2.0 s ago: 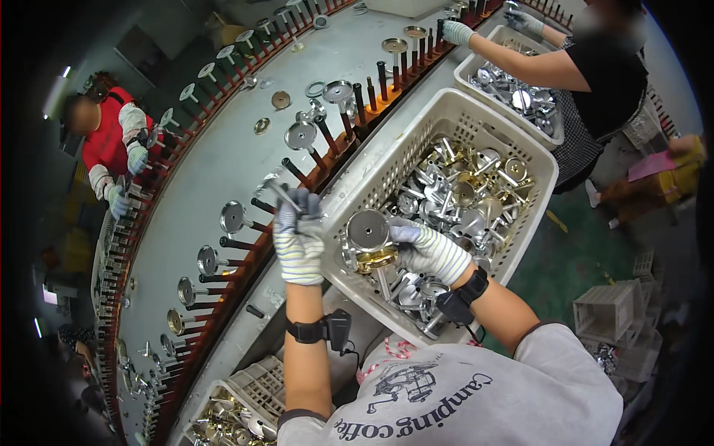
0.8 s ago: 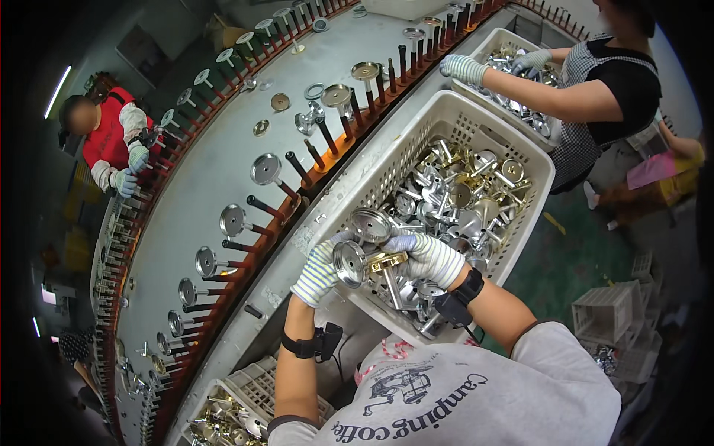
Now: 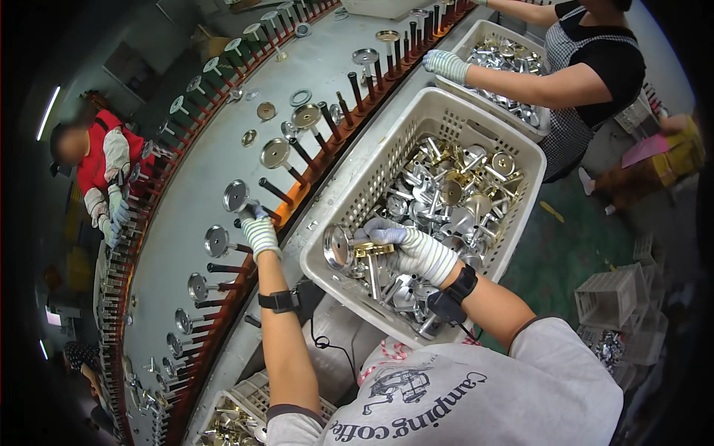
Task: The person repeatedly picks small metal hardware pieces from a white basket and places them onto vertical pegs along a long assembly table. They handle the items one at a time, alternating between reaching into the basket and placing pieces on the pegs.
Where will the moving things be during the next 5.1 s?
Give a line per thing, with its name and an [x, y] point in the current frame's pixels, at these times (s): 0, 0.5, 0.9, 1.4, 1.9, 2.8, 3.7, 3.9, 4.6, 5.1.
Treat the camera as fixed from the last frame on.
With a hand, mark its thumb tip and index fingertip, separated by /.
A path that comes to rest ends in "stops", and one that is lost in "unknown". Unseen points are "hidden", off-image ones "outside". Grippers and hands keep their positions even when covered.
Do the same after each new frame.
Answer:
silver disc with stem: [235, 196] [168, 375] [168, 375] [168, 375] [168, 375] [168, 375] [168, 375] hidden hidden hidden
silver disc with stem: [337, 248] [336, 253] [324, 248] [330, 274] [296, 294] [216, 302] [236, 205] [232, 222] [170, 383] [170, 383]
gold disc with stem: [373, 250] [370, 261] [376, 243] [357, 261] [308, 278] [210, 260] stops
gold disc with stem: hidden hidden hidden hidden hidden hidden hidden hidden [368, 272] [311, 270]
silver disc with stem: hidden hidden hidden hidden hidden hidden [353, 248] [353, 246] [353, 249] [315, 252]
silver disc with stem: hidden hidden hidden hidden hidden hidden [353, 218] [351, 219] [401, 215] [418, 211]
left hand: [254, 202]/[252, 203] [357, 264]/[355, 238] [339, 254]/[329, 238] [362, 275]/[356, 255] [332, 272]/[333, 259] [222, 280]/[222, 278] [252, 203]/[250, 203] [255, 227]/[247, 227] [364, 255]/[359, 251] [337, 246]/[351, 249]
right hand: [379, 234]/[368, 228] [375, 246]/[362, 240] [375, 232]/[368, 221] [365, 232]/[358, 220] [447, 229]/[430, 208] [448, 209]/[444, 206] [391, 212]/[378, 201] [389, 213]/[373, 207] [374, 239]/[368, 230] [390, 229]/[379, 225]

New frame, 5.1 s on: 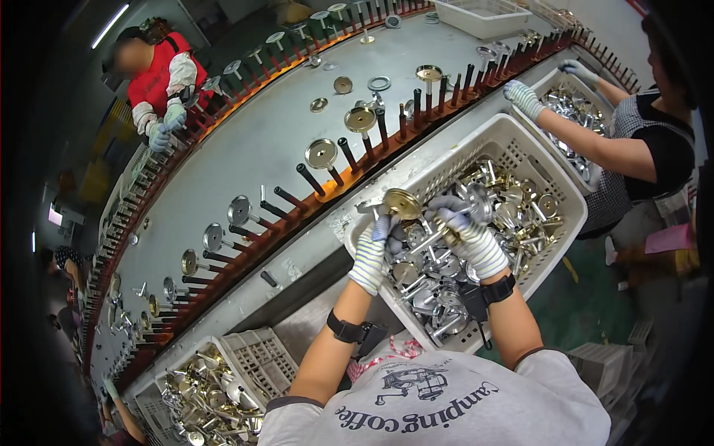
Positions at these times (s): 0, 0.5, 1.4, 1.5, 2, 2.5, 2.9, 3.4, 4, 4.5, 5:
gold disc with stem: [402, 204] [411, 218] [300, 146] [247, 213] stops
silver disc with stem: [373, 210] [388, 235] [297, 177] [287, 188] [279, 231] [305, 154] [326, 132] stops
silver disc with stem: [477, 203] [468, 217] [480, 199] [478, 198] [479, 189] [490, 192] [473, 186] [438, 196] [404, 207] [355, 228] [261, 191]
gold disc with stem: [445, 229] [445, 236] [444, 225] [445, 225] [446, 218] [455, 219] [436, 215] [427, 218] [379, 222] [337, 249] [262, 212]
left hand: [386, 215]/[396, 224] [416, 241]/[416, 227] [308, 166]/[295, 163] [300, 173]/[288, 169] [287, 209]/[285, 208] [314, 170]/[309, 174] [401, 248]/[392, 214] [398, 241]/[395, 226] [388, 227]/[383, 210] [370, 230]/[364, 212] [278, 206]/[263, 201]
right hand: [448, 211]/[436, 205] [448, 212]/[436, 208] [435, 215]/[425, 212] [435, 215]/[424, 211] [432, 216]/[422, 212] [431, 215]/[421, 211] [413, 219]/[412, 205] [402, 238]/[402, 220] [421, 239]/[419, 218] [456, 249]/[456, 234] [463, 242]/[457, 231]

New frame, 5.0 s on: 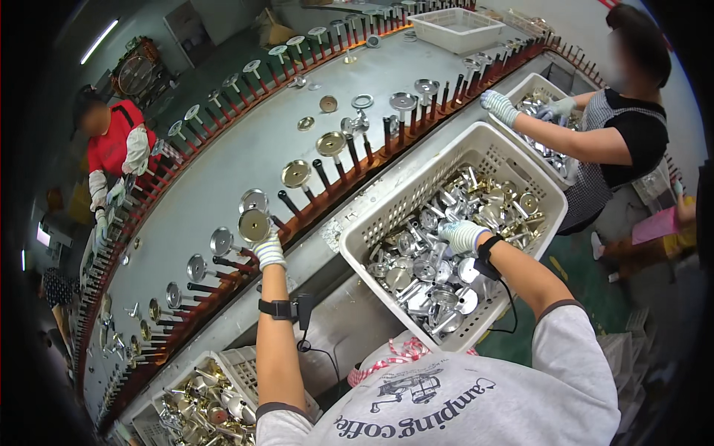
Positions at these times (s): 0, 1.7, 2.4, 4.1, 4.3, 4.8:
silver disc with stem: [253, 204] [194, 255] [194, 255] hidden hidden hidden
gold disc with stem: [254, 225] [219, 227] [219, 227] hidden hidden hidden
silver disc with stem: hidden [421, 202] [388, 200] [291, 171] stops
silver disc with stem: hidden hidden [441, 207] [438, 211] [363, 162] [284, 149]
silver disc with stem: hidden [405, 188] [423, 225] [418, 198] [438, 184] [413, 193]
left hand: [268, 221]/[253, 217] [392, 224]/[393, 228] [374, 247]/[374, 217] [394, 249]/[389, 227] [363, 188]/[361, 178] [295, 163]/[287, 166]
right hand: [451, 248]/[444, 239] [407, 222]/[409, 204] [439, 209]/[419, 219] [428, 204]/[425, 202] [447, 192]/[445, 187] [423, 198]/[420, 193]

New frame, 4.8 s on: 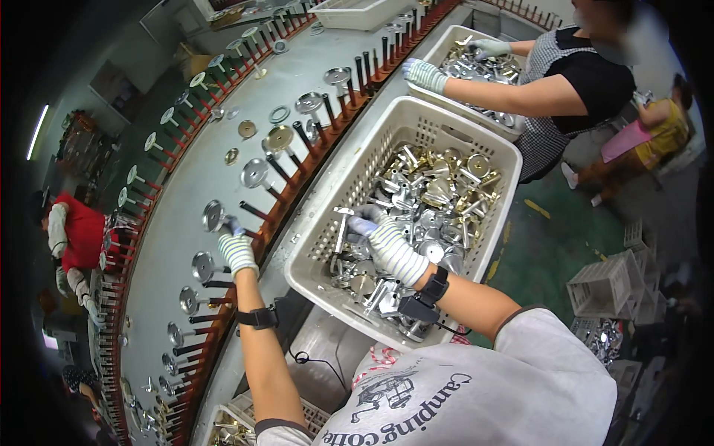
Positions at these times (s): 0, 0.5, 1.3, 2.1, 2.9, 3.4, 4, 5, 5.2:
silver disc with stem: [213, 215] [205, 263] [205, 263] [205, 263] hidden hidden hidden hidden hidden
silver disc with stem: [344, 216] [301, 263] [261, 271] [243, 308] [217, 324] [218, 268] [183, 371] stops
silver disc with stem: hidden hidden hidden hidden [361, 254] [367, 265] [362, 275] [355, 293] [350, 302]
silver disc with stem: hidden hidden hidden hidden [333, 232] [334, 246] [327, 260] [322, 281] [314, 294]
left hand: [232, 218]/[227, 221] [306, 265]/[295, 249] [312, 270]/[315, 265] [295, 281]/[308, 269] [294, 271]/[293, 253] [259, 233]/[263, 241] [223, 308]/[215, 308] [276, 326]/[268, 319] [351, 309]/[343, 297]
right hand: [354, 219]/[352, 213] [328, 255]/[323, 239] [397, 191]/[391, 170] [384, 209]/[379, 191] [373, 232]/[362, 235] [377, 243]/[367, 243] [375, 247]/[365, 251] [371, 258]/[366, 261] [363, 272]/[359, 275]

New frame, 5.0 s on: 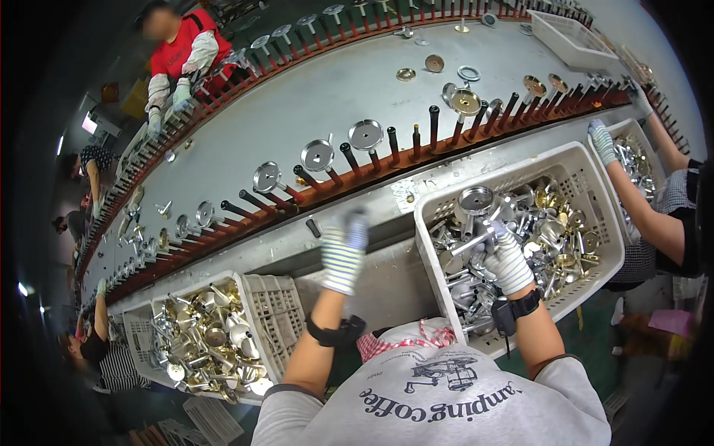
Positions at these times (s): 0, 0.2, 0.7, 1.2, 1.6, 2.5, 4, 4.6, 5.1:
silver disc with stem: [483, 234] [474, 239] [461, 247] [293, 164] [261, 172] [218, 194] hidden hidden hidden
silver disc with stem: [475, 200] [464, 205] [469, 198] [486, 188] [477, 182] [286, 153] [198, 205] hidden hidden
gold disc with stem: hidden hidden hidden hidden hidden [491, 190] [310, 134] [280, 140] [280, 140]
silver disc with stem: hidden hidden hidden hidden hidden [558, 183] [574, 188] [501, 191] [407, 144]
left hand: [359, 218]/[353, 207] [449, 250]/[443, 236] [454, 246]/[456, 253] [325, 165]/[320, 157] [283, 177]/[276, 172] [306, 160]/[292, 150] [320, 144]/[321, 141] [435, 223]/[430, 198] [376, 162]/[375, 153]
right hand: [493, 220]/[484, 220] [481, 225]/[472, 226] [479, 217]/[471, 213] [489, 211]/[484, 208] [480, 208]/[470, 204] [470, 211]/[475, 195] [465, 209]/[457, 195] [422, 245]/[419, 229] [468, 226]/[466, 197]

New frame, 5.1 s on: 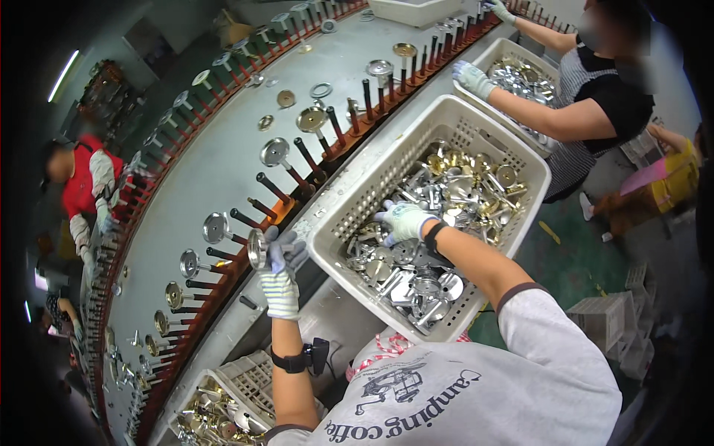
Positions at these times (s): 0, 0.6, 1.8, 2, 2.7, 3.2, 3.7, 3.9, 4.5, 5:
silver disc with stem: [258, 249] [211, 237] [169, 305] [169, 305] [169, 305] hidden hidden hidden hidden hidden
silver disc with stem: hidden hidden [400, 256] [383, 247] [198, 259] [217, 244] [217, 244] [217, 244] [217, 244] hidden
silver disc with stem: hidden hidden hidden hidden [350, 285] [323, 237] [243, 248] [208, 256] [210, 250] [187, 280]
silver disc with stem: hidden hidden hidden hidden hidden [344, 203] [232, 233] [232, 242] hidden hidden
handful of stemmed metal discs: hidden hidden hidden hidden hidden hidden hidden hidden [364, 257] [388, 236]
left hand: [274, 240]/[273, 228] [233, 234]/[225, 233] [341, 264]/[342, 251] [359, 274]/[355, 253] [211, 259]/[208, 254] [254, 269]/[239, 260] [257, 245]/[254, 231] [230, 245]/[219, 237] [232, 254]/[224, 252] [341, 254]/[333, 233]
right hand: [393, 242]/[380, 216] [399, 231]/[384, 232] [402, 256]/[395, 249] [384, 248]/[375, 241] [397, 249]/[382, 235] [374, 203]/[361, 190] [363, 259]/[348, 237] [377, 269]/[358, 247] [369, 264]/[360, 259] [395, 222]/[382, 206]

